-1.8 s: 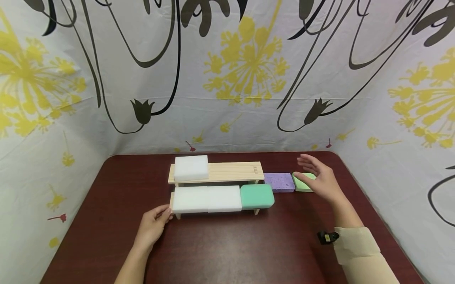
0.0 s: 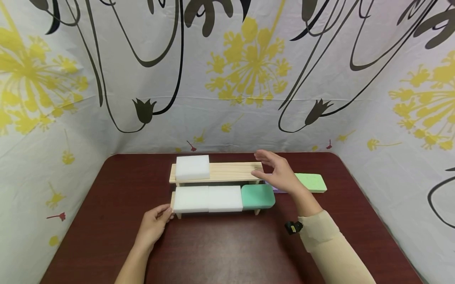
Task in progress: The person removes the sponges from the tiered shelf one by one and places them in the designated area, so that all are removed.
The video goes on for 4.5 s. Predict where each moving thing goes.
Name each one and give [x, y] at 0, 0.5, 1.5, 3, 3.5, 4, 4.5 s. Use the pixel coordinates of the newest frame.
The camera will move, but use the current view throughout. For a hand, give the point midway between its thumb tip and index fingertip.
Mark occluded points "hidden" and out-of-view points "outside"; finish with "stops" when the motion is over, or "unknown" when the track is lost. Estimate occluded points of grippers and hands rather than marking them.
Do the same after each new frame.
white sponge: [193, 166] [193, 166] [193, 166] [194, 168] [202, 168] [215, 170] [225, 172]
right hand: [258, 163] [245, 164] [224, 164] [206, 166] [215, 166] [228, 169] [237, 171]

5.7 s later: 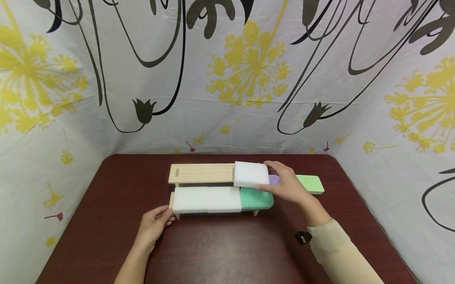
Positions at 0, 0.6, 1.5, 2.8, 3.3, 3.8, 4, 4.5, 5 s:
white sponge: [251, 174] [266, 177] [288, 181] [285, 202] stops
right hand: [264, 175] [279, 177] [301, 181] [297, 201] [297, 201] [290, 195] [288, 194] [277, 195] [267, 195]

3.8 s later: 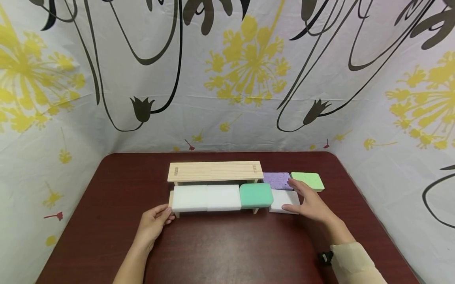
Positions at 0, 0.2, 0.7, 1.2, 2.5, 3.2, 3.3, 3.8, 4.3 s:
teal green sponge: [256, 195] [256, 195] [256, 195] [256, 195] [282, 193] [300, 195] [303, 195] [313, 197] [321, 198]
right hand: [289, 193] [287, 192] [277, 194] [266, 193] [290, 192] [310, 194] [313, 194] [324, 196] [330, 197]

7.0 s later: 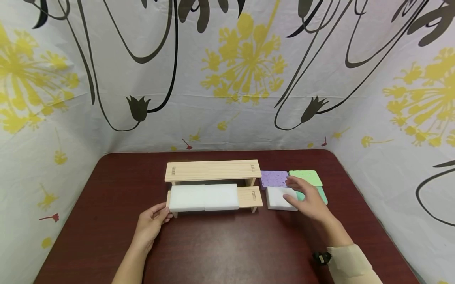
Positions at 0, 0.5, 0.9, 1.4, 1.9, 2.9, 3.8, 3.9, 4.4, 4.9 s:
white sponge: [222, 197] [222, 197] [222, 197] [222, 197] [222, 197] [222, 197] [223, 196] [225, 197] [240, 196] [258, 199]
right hand: [289, 187] [282, 188] [275, 188] [266, 189] [257, 192] [240, 195] [237, 195] [239, 195] [254, 195] [272, 199]

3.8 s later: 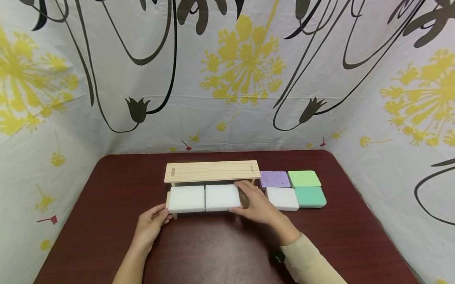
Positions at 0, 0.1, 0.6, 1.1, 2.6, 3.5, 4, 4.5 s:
white sponge: [223, 197] [225, 197] [240, 197] [258, 199] [290, 220] stops
right hand: [237, 196] [239, 196] [253, 196] [271, 200] [302, 220] [305, 215] [299, 204] [288, 198]

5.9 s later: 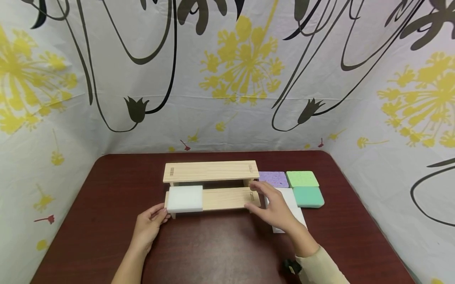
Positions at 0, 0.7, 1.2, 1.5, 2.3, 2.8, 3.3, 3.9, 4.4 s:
white sponge: [186, 199] [186, 199] [186, 199] [186, 199] [186, 199] [186, 199] [188, 199] [203, 201] [217, 200]
right hand: [251, 195] [236, 197] [226, 198] [221, 198] [208, 199] [202, 197] [203, 197] [218, 198] [232, 197]

